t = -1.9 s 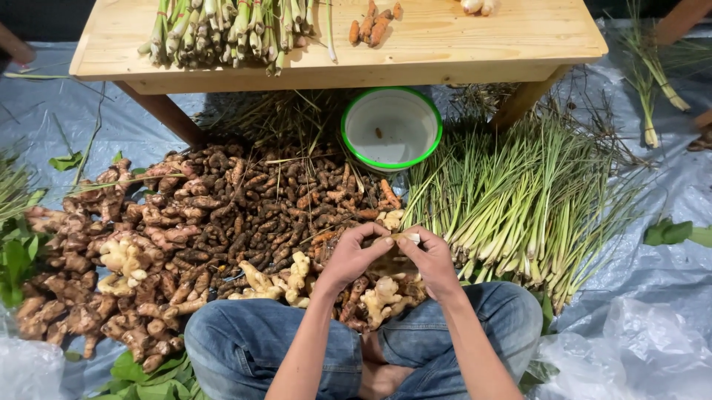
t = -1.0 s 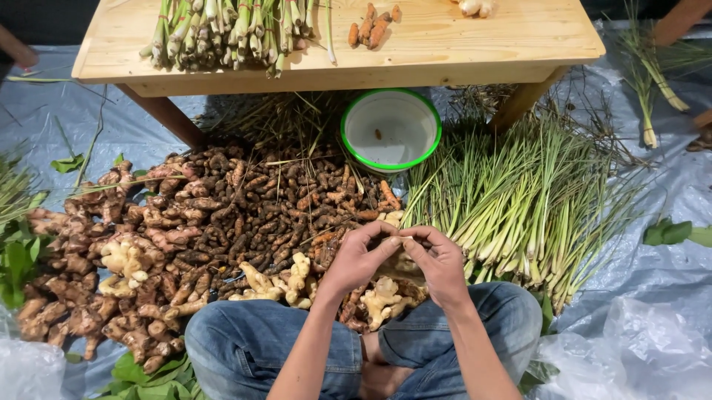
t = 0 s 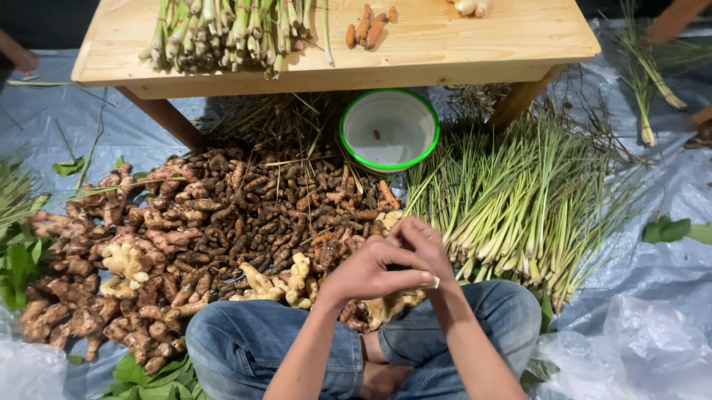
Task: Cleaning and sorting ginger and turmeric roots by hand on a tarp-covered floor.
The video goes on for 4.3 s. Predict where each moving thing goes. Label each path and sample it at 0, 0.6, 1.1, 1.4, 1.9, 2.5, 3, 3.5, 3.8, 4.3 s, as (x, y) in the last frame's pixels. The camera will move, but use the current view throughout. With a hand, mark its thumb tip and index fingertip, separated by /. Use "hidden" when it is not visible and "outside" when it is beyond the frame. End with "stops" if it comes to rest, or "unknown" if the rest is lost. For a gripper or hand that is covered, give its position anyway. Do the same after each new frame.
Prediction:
stained white cloth: (407, 291) (378, 281) (382, 244) (381, 244) (384, 239) (379, 244) (382, 235) stops
left hand: (425, 276)/(436, 270) (424, 259)/(426, 249) (428, 268)/(402, 223) (412, 256)/(403, 224) (416, 251)/(412, 243) (411, 260)/(416, 250) (415, 248)/(415, 238) (435, 256)/(417, 221) (439, 261)/(423, 226) (437, 251)/(414, 219)
right hand: (401, 222)/(389, 237) (420, 230)/(391, 227) (433, 231)/(395, 223) (435, 234)/(395, 225) (435, 235)/(391, 227) (425, 232)/(396, 239) (445, 231)/(392, 220) (444, 234)/(400, 223) (439, 230)/(400, 220) (451, 237)/(422, 228)

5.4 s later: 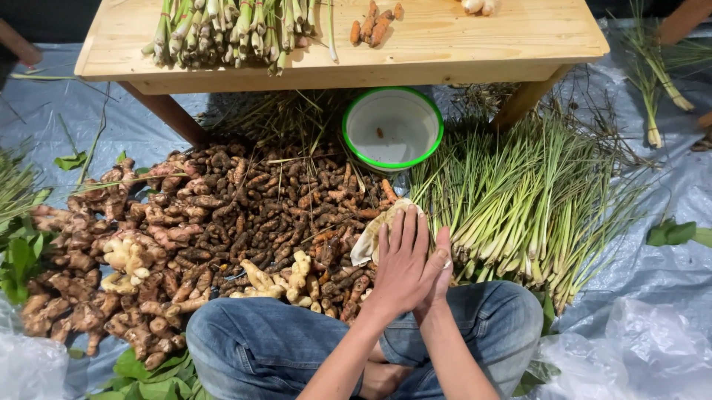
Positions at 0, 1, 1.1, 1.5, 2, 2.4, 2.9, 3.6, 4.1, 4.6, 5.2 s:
stained white cloth: (386, 230) (409, 237) (409, 237) (412, 235) (412, 235) (412, 235) (411, 234) (414, 235) (414, 236) (396, 258) (381, 248)
small brown turmeric root: hidden hidden hidden hidden hidden (312, 197) (342, 202) (361, 214) (365, 224) (369, 227) (354, 226)
left hand: (445, 251)/(423, 217) (334, 215)/(327, 205) (330, 216)/(321, 205) (313, 210)/(302, 195) (314, 208)/(309, 199) (314, 190)/(310, 186) (336, 197)/(338, 190) (346, 210)/(362, 199) (381, 227)/(375, 206) (387, 226)/(393, 218) (372, 221)/(376, 220)
right hand: (446, 231)/(416, 220) (443, 223)/(420, 212) (442, 222)/(419, 210) (444, 223)/(421, 212) (443, 222)/(420, 212) (445, 222)/(422, 212) (445, 223)/(421, 213) (447, 223)/(422, 212) (441, 221)/(416, 212) (407, 232)/(386, 233) (393, 247)/(383, 233)

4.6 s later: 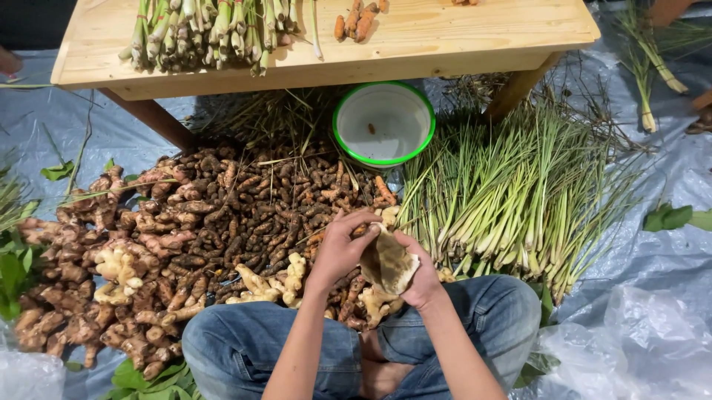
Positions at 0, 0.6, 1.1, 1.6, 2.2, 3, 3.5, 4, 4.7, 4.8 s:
stained white cloth: (388, 261) (373, 252) (377, 257) (378, 253) (392, 231) (385, 227) (368, 251) (369, 256) (370, 250) (368, 256)
small brown turmeric root: (359, 231) (344, 231) (335, 229) (336, 237) (375, 263) (358, 258) (341, 242) (339, 242) (339, 239) (346, 239)
left hand: (378, 230)/(383, 221) (362, 225)/(367, 224) (358, 226)/(364, 226) (358, 235)/(361, 235) (393, 257)/(402, 249) (375, 253)/(383, 245) (360, 235)/(364, 234) (355, 228)/(364, 233) (357, 229)/(362, 229) (354, 225)/(359, 223)
right hand: (400, 234)/(378, 236) (385, 249)/(376, 235) (388, 241)/(382, 233) (390, 232)/(384, 224) (406, 221)/(394, 207) (409, 215)/(401, 196) (372, 248)/(367, 224) (369, 249)/(364, 235) (376, 234)/(377, 220) (374, 239)/(374, 234)

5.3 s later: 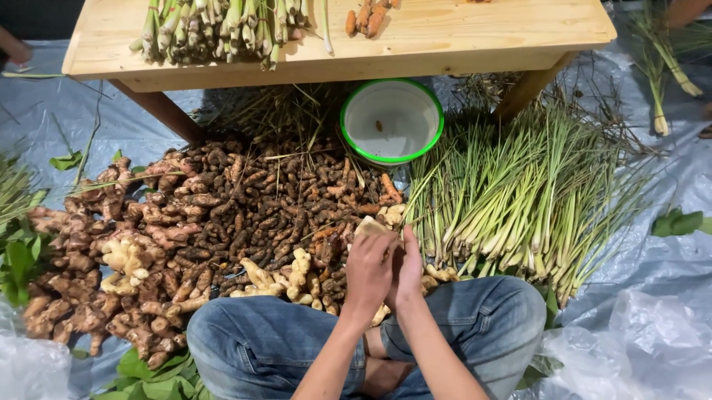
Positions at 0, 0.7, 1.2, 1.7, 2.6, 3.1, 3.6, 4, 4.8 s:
stained white cloth: (373, 229) (374, 233) (378, 241) (390, 226) (388, 231) (390, 227) (382, 225) (389, 218) (390, 217)
small brown turmeric root: hidden hidden hidden hidden (341, 243) (354, 233) (366, 229) stops
left hand: (383, 233)/(386, 227) (389, 241)/(393, 237) (398, 249)/(402, 244) (411, 255)/(413, 248) (351, 238)/(356, 228) (335, 216)/(356, 211) (348, 216)/(370, 208) (351, 216)/(373, 208) (344, 212)/(367, 204)
right hand: (408, 226)/(390, 235) (426, 232)/(397, 227) (426, 240)/(403, 242) (424, 213)/(406, 225) (407, 220)/(397, 213) (392, 212)/(393, 222) (366, 230)/(361, 231) (382, 219)/(365, 213) (402, 203)/(386, 197)

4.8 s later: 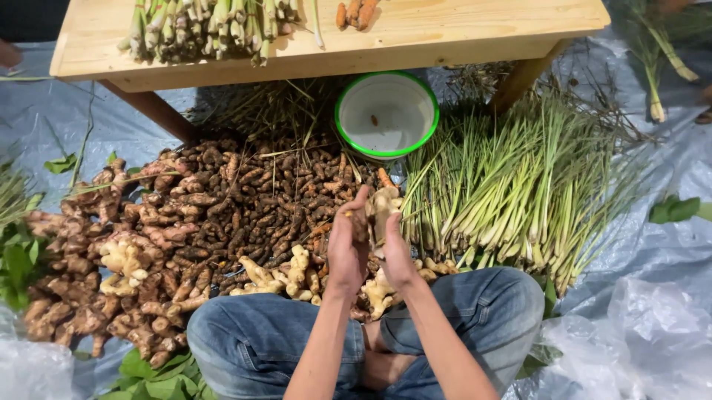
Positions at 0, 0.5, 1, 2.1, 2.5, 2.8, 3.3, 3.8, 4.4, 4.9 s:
stained white cloth: (383, 213) (371, 223) (387, 225) (386, 221) (384, 222) (385, 227) (383, 223) (369, 231) (370, 244) (356, 246)
small brown turmeric root: (359, 226) (356, 222) (366, 218) (362, 221) (361, 220) (359, 220) (359, 224) hidden hidden (311, 212)
left hand: (336, 210)/(359, 201) (341, 211)/(357, 206) (364, 218)/(378, 206) (349, 219)/(365, 206) (353, 221)/(369, 210) (356, 222)/(372, 212) (343, 214)/(367, 202) (347, 218)/(365, 206) (354, 218)/(357, 220) (328, 206)/(331, 203)
right hand: (395, 200)/(379, 193) (367, 237)/(358, 238) (379, 231)/(372, 241) (371, 238)/(365, 223) (364, 233)/(364, 223) (362, 226)/(370, 236) (368, 228)/(365, 226) (353, 235)/(353, 238) (378, 228)/(368, 219) (371, 249)/(366, 250)

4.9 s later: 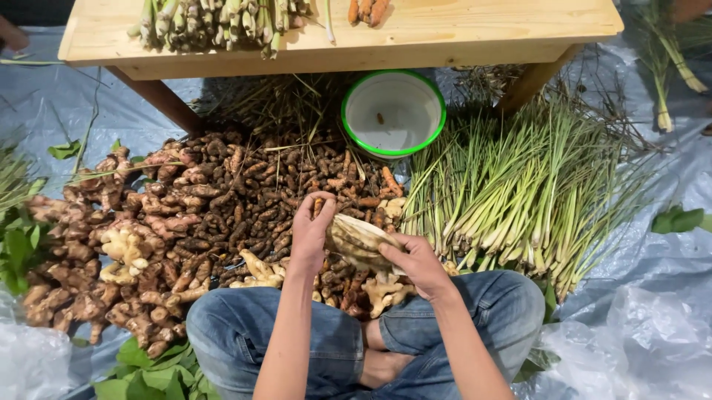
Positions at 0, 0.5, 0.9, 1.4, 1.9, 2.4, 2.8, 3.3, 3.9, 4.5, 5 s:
stained white cloth: (362, 242) (375, 234) (367, 218) (358, 225) (369, 220) (364, 225) (376, 223) (374, 225) (372, 227) (377, 227) (379, 227)
small brown turmeric root: (318, 207) (332, 219) (352, 221) (350, 223) (348, 224) (349, 225) (351, 226) (354, 223) (359, 220) (356, 223) (357, 231)
left hand: (335, 201)/(338, 198) (312, 194)/(340, 190) (339, 199)/(366, 195) (328, 202)/(354, 204) (320, 198)/(351, 205) (325, 195)/(354, 209) (323, 197)/(352, 206) (331, 198)/(361, 211) (336, 201)/(362, 219) (333, 197)/(362, 210) (344, 216)/(374, 209)
right hand: (377, 246)/(372, 246) (377, 235)/(369, 230) (362, 228)/(353, 230) (351, 236)/(347, 241) (367, 230)/(360, 219) (355, 232)/(350, 228) (365, 236)/(356, 232) (366, 231)/(360, 225) (367, 235)/(361, 232) stops

